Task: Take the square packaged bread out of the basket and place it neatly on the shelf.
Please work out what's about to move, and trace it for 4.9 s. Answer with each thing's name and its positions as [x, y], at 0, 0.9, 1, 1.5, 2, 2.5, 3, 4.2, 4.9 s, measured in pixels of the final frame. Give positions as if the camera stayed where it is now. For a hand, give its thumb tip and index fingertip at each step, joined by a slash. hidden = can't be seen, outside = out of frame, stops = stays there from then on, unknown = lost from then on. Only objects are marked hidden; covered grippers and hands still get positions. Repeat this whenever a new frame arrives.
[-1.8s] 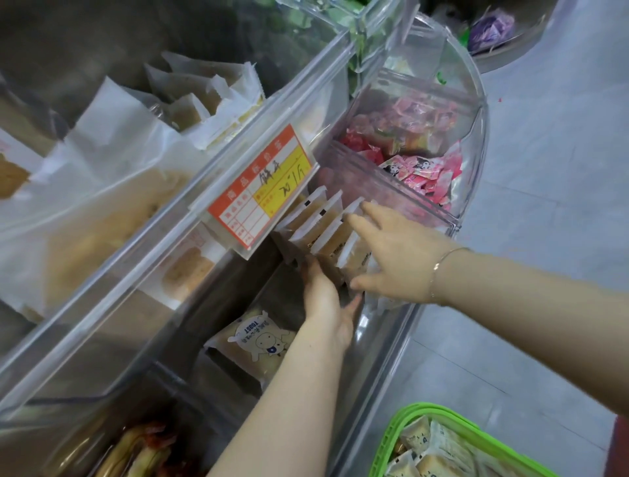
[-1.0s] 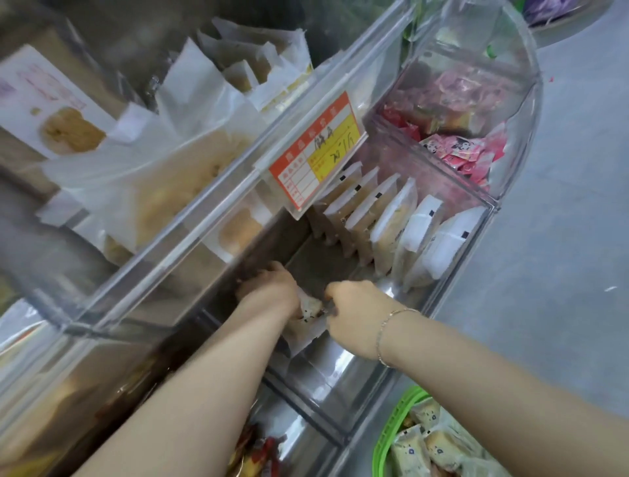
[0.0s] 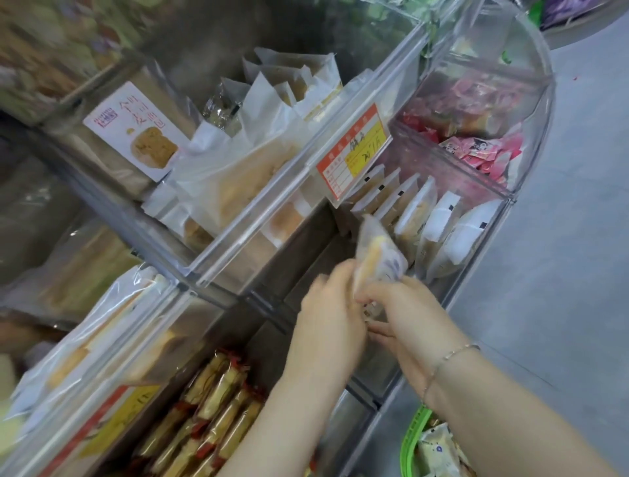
square toast packet with cow print: [378, 261] [327, 246] [323, 245] [317, 243] [308, 234] stops
square toast packet with cow print: hidden hidden hidden hidden [488, 476] [444, 452] [456, 468] [534, 440] [417, 203]
square toast packet with cow print: hidden hidden hidden hidden hidden outside outside outside [622, 167]
square toast packet with cow print: hidden hidden hidden hidden hidden hidden hidden [621, 432] [506, 184]
left hand: [366, 290]/[376, 261] [322, 247]/[296, 258] [324, 242]/[307, 249] [326, 247]/[331, 250] outside outside/[468, 476] [455, 464]/[456, 445] [576, 458]/[535, 427] [414, 172]/[422, 198]
right hand: [355, 305]/[366, 282] [346, 247]/[359, 253] [340, 245]/[353, 251] [338, 249]/[342, 254] outside outside outside outside [603, 194]/[583, 183]

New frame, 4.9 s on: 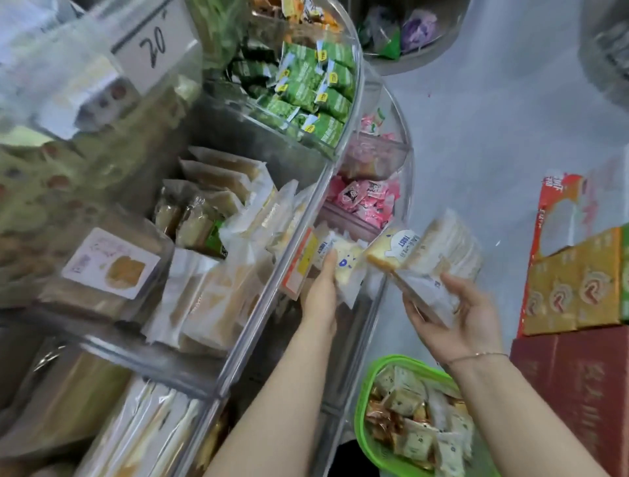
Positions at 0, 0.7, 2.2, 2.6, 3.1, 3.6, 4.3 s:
square toast packet with cow print: [442, 261] [443, 265] [381, 359] [360, 351] [316, 325] [297, 302] [308, 298]
square toast packet with cow print: [393, 248] [376, 265] [359, 253] [359, 253] [359, 253] [359, 253] [347, 250]
square toast packet with cow print: hidden hidden [298, 304] [271, 287] stops
left hand: [337, 249]/[344, 259] [339, 280]/[348, 279] [291, 300]/[280, 291] [354, 347]/[347, 325] [301, 318]/[302, 313] [295, 309]/[276, 304] [295, 313]/[268, 315]
right hand: [435, 279]/[429, 264] [434, 291]/[418, 265] [358, 354]/[367, 321] [342, 315]/[339, 329] [315, 355]/[313, 342] [295, 311]/[303, 301] [365, 255]/[355, 251]

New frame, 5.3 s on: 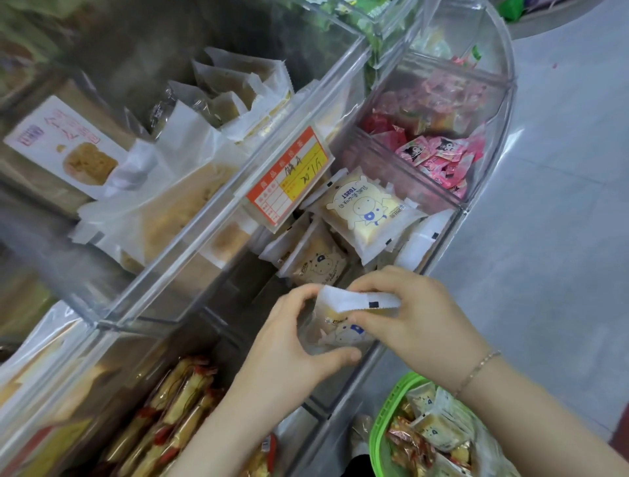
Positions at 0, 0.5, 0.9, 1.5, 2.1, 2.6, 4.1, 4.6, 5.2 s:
square toast packet with cow print: [366, 211] [354, 212] [386, 214] [347, 275] [347, 279] [355, 274] hidden hidden [352, 278]
square toast packet with cow print: [344, 318] [317, 309] [312, 279] [322, 264] [325, 264] [327, 264] hidden hidden [327, 261]
square toast packet with cow print: hidden hidden hidden hidden hidden hidden outside [453, 474] [491, 476]
left hand: [363, 354]/[339, 298] [305, 310]/[292, 312] [299, 277]/[287, 277] [323, 288]/[314, 279] [263, 250]/[289, 250] [266, 248]/[298, 251] outside/[457, 443] outside/[445, 455] [476, 452]/[497, 371]
right hand: [346, 312]/[339, 297] [386, 247]/[351, 205] [404, 189]/[407, 207] [335, 277]/[355, 277] [337, 278]/[341, 283] [341, 285]/[363, 272] outside outside outside/[601, 460]

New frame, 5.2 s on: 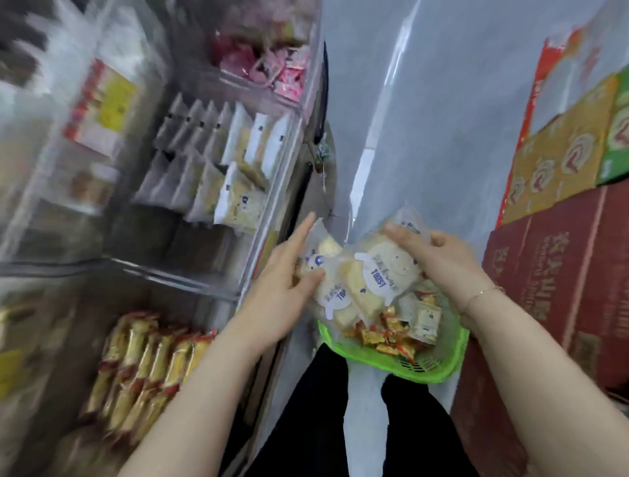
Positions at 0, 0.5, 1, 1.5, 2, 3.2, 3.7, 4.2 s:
square toast packet with cow print: [329, 280] [143, 229] [206, 236] [207, 269] [210, 266] [210, 204] [217, 195] [224, 187]
square toast packet with cow print: [381, 270] [214, 250] [215, 127] [249, 213] [248, 219] hidden [233, 210] [226, 194]
left hand: [321, 272]/[320, 217] [166, 232]/[182, 230] [196, 195]/[169, 236] [217, 225]/[202, 221] [207, 212]/[208, 221] [186, 198]/[204, 193] [191, 209]/[196, 208] [215, 210]/[220, 215]
right hand: [385, 223]/[389, 247] [217, 242]/[224, 245] [235, 129]/[225, 110] [246, 189]/[240, 197] [256, 193]/[252, 200] [220, 204]/[219, 192] unknown

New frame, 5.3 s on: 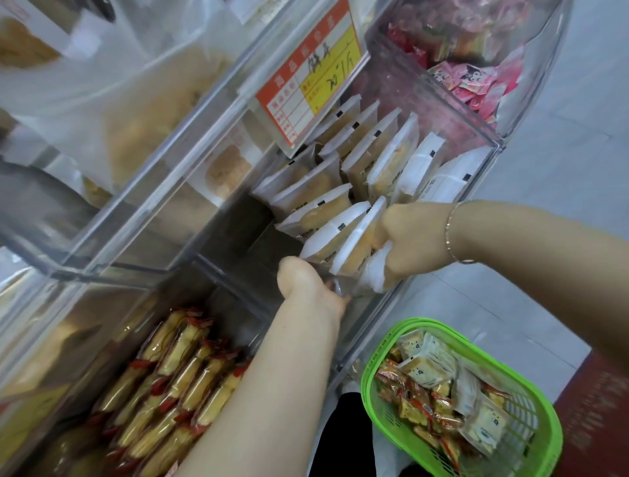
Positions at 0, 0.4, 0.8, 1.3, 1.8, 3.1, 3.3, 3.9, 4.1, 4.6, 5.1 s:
square toast packet with cow print: [334, 234] [341, 222] [342, 218] [344, 220] [344, 220] [347, 210] [342, 214] stops
square toast packet with cow print: [376, 268] [374, 265] [382, 256] [391, 258] [395, 259] [388, 259] stops
square toast packet with cow print: [360, 236] [366, 231] [369, 221] [373, 225] [373, 227] [365, 235] [365, 241] [357, 247] [372, 232] stops
left hand: [305, 262]/[324, 246] [318, 236]/[340, 223] [326, 247]/[345, 231] [314, 244]/[328, 238] [369, 283]/[365, 268] [337, 213]/[338, 212] [348, 221]/[338, 230] [291, 219]/[316, 215] [299, 202]/[336, 196] [258, 180]/[272, 207] [459, 267]/[459, 234]
right hand: [381, 274]/[383, 238] [390, 251]/[398, 255] [399, 239]/[410, 237] [397, 249]/[379, 236] [396, 225]/[380, 227] [365, 221]/[349, 209] [372, 225]/[345, 223] [360, 206]/[353, 190] [357, 205]/[349, 176] [373, 177]/[382, 139] [539, 191]/[529, 178]

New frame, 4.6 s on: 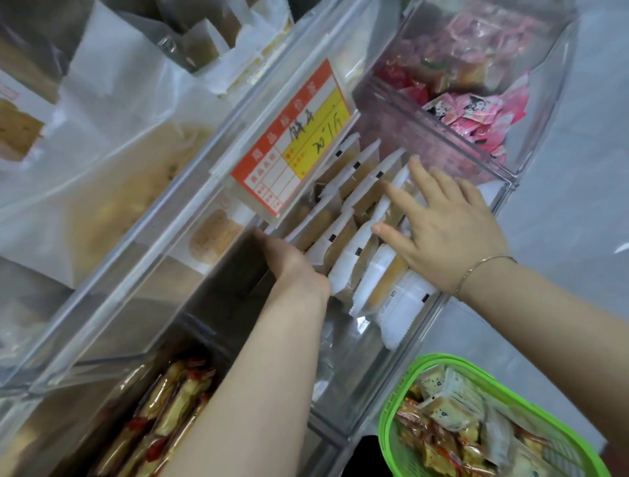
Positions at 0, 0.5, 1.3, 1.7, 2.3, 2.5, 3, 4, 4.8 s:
bunch of square toast packets: [454, 402] [454, 402] [462, 406] [460, 410] [477, 436] [543, 469] [366, 332] [395, 181] [395, 181]
square toast packet with cow print: [528, 462] [528, 462] [536, 473] [531, 472] outside outside hidden [580, 300] [610, 411]
square bread packet with white back: [497, 438] [497, 438] [499, 432] [493, 423] outside outside [586, 330] [395, 345] [324, 378]
left hand: [257, 226]/[274, 249] [476, 338]/[473, 302] [453, 415]/[444, 372] [453, 419]/[452, 387] [467, 454]/[456, 421] outside/[499, 458] [358, 364]/[316, 311] [387, 352]/[392, 331] [256, 448]/[312, 395]
right hand: [375, 221]/[384, 179] [562, 237]/[548, 221] [494, 450]/[527, 444] [498, 447]/[506, 431] outside outside outside [536, 404]/[496, 299] outside/[564, 326]

